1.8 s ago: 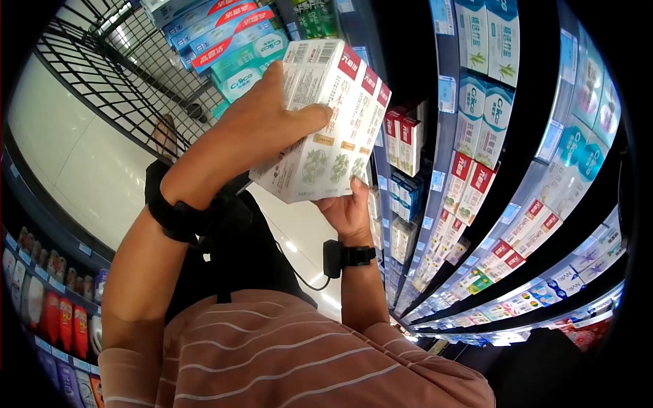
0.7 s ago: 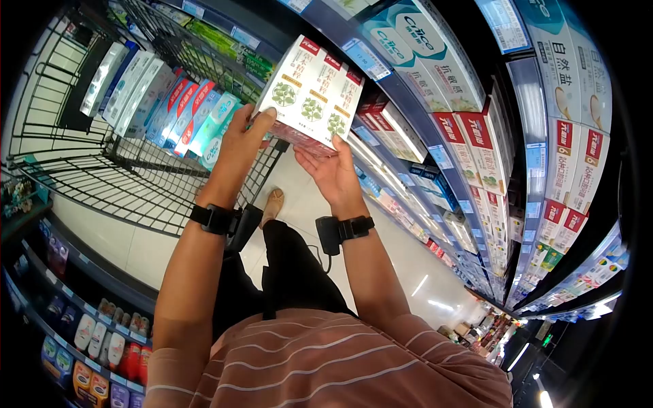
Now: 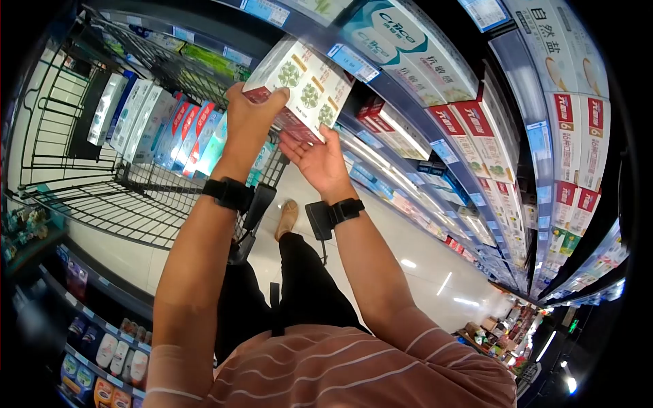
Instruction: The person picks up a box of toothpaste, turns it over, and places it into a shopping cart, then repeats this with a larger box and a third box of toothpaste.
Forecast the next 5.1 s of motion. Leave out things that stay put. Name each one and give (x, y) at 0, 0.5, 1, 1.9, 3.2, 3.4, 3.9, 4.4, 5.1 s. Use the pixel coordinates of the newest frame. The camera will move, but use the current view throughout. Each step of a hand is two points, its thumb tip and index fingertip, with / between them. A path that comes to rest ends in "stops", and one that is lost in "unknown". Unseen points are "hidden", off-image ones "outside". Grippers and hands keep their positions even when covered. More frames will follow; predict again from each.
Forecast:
white and red toothpaste multipack: (301, 90) (297, 81) (297, 62) (289, 48) hidden hidden hidden (290, 66) (290, 66)
left hand: (288, 90)/(254, 87) (280, 83)/(246, 79) (297, 51)/(261, 44) (289, 33)/(250, 25) (327, 56)/(302, 30) (323, 59)/(303, 29) (301, 39)/(298, 38) (328, 152)/(312, 141) (325, 125)/(317, 112)
right hand: (323, 124)/(297, 121) (318, 112)/(295, 113) (324, 83)/(307, 90) (319, 63)/(308, 66) (321, 69)/(311, 68) (328, 87)/(320, 82) (383, 163)/(377, 159) (354, 156)/(347, 156) (434, 174)/(429, 172)

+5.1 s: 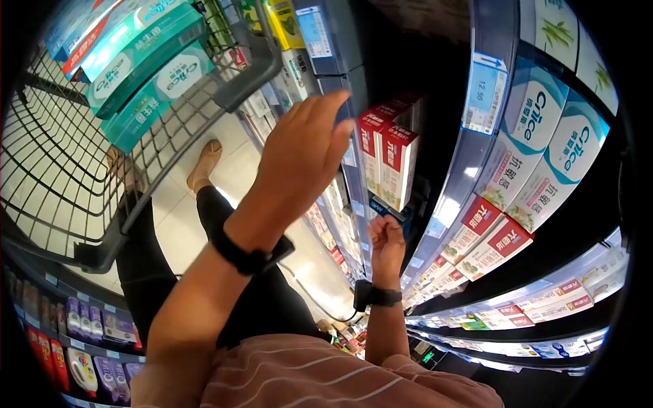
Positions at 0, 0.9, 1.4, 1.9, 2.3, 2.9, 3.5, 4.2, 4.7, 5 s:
white and red toothpaste multipack: (418, 18) hidden hidden hidden hidden hidden hidden outside outside (431, 5)
stack of red and white toothpaste boxes: hidden hidden hidden hidden (425, 140) (432, 152) (425, 166) (418, 129) stops
left hand: (346, 127)/(343, 94) (441, 104)/(434, 100) (439, 109)/(424, 105) (437, 107)/(427, 104) (444, 115)/(441, 108) (453, 120)/(447, 117) (447, 138)/(435, 118) outside (406, 1)/outside (418, 3)/outside

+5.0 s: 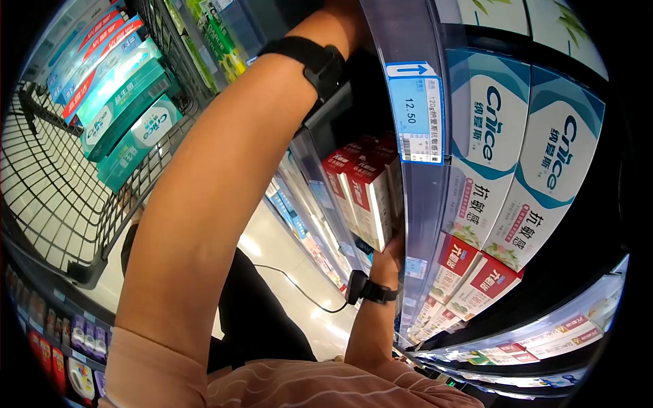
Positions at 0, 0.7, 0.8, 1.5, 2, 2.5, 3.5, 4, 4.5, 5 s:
white and red toothpaste multipack: (349, 28) (358, 47) (356, 48) (331, 59) (322, 65) (361, 70) (381, 117) hidden hidden hidden
left hand: (376, 25)/(388, 18) (384, 9)/(396, 14) (386, 11)/(397, 12) (358, 24)/outside (367, 28)/(321, 11) (371, 16)/(365, 18) (412, 89)/(404, 79) (416, 106)/(409, 93) (420, 115)/(413, 99) (412, 114)/(405, 95)

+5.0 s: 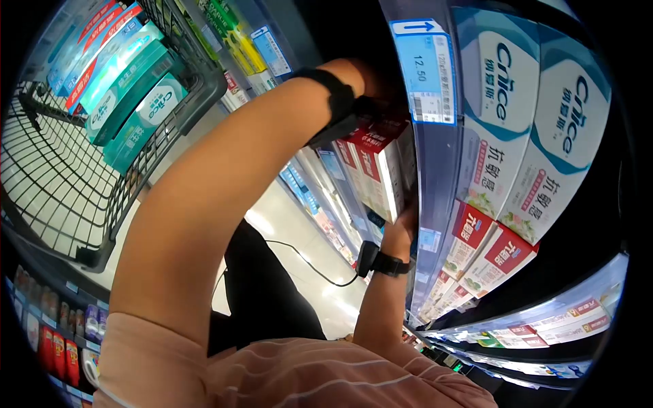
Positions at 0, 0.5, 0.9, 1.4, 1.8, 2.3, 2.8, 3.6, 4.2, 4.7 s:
left hand: (421, 81)/(414, 63) (365, 162)/(368, 105) (360, 159)/(361, 128) (356, 160)/(355, 131) (358, 160)/(353, 132) (355, 156)/(351, 126) (353, 156)/(354, 129) (345, 80)/(364, 74) (353, 97)/(374, 88) (355, 103)/(374, 93)
right hand: (398, 206)/(417, 190) (412, 217)/(409, 203) (383, 226)/(380, 214) (380, 208)/(374, 208) (374, 212)/(374, 208) (373, 215)/(370, 211) (382, 213)/(379, 205) (393, 187)/(404, 181) (389, 188)/(394, 181) (376, 188)/(385, 178)

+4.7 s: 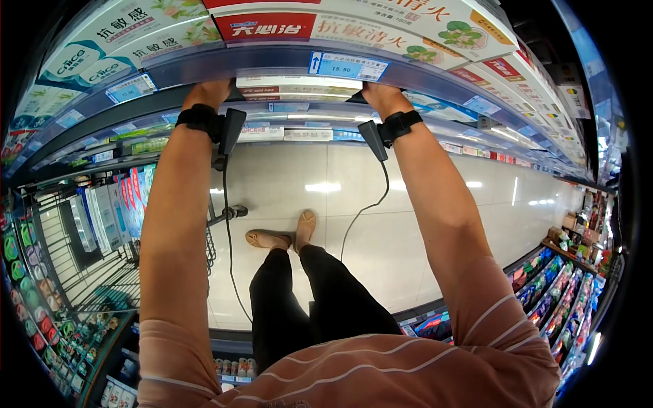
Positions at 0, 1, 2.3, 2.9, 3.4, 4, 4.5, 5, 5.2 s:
left hand: (230, 74)/(231, 54) (242, 72)/(240, 62) (124, 220)/(122, 211) (163, 225)/(158, 218) (170, 228)/(163, 219) (160, 224)/(154, 214) (109, 219)/(94, 212) (114, 228)/(101, 221) (115, 228)/(101, 221)
right hand: (360, 77)/(357, 63) (353, 82)/(353, 65) (239, 261)/(237, 259) (187, 283)/(190, 279) (186, 283)/(193, 280) (185, 285)/(189, 281) (173, 283)/(181, 279) (166, 279)/(174, 277) (165, 278)/(172, 276)

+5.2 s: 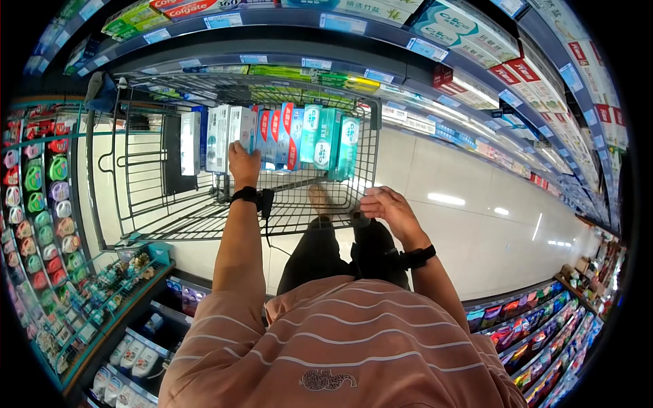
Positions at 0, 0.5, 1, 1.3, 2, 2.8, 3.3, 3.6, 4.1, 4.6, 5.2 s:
white and silver Cnice toothpaste box: (242, 131) (242, 131) (241, 131) (242, 131) (258, 143) (318, 143) (365, 152) (369, 165) (372, 158) (367, 155) (361, 164)
left hand: (255, 151)/(235, 141) (250, 154)/(234, 146) (239, 154)/(229, 151) (243, 152)/(228, 150) (259, 149)/(258, 156) (318, 153)/(327, 153) (331, 156)/(327, 152) (317, 147)/(319, 133) (304, 147)/(313, 133) (287, 137)/(307, 133) (275, 146)/(301, 157)
right hand: (377, 189)/(367, 193) (379, 189)/(369, 192) (373, 188)/(364, 193) (374, 188)/(364, 193) (372, 189)/(364, 191) (337, 188)/(352, 155) (399, 172)/(400, 157) (425, 177)/(409, 167) (440, 162)/(410, 153) (452, 153)/(408, 151) (445, 169)/(399, 168)

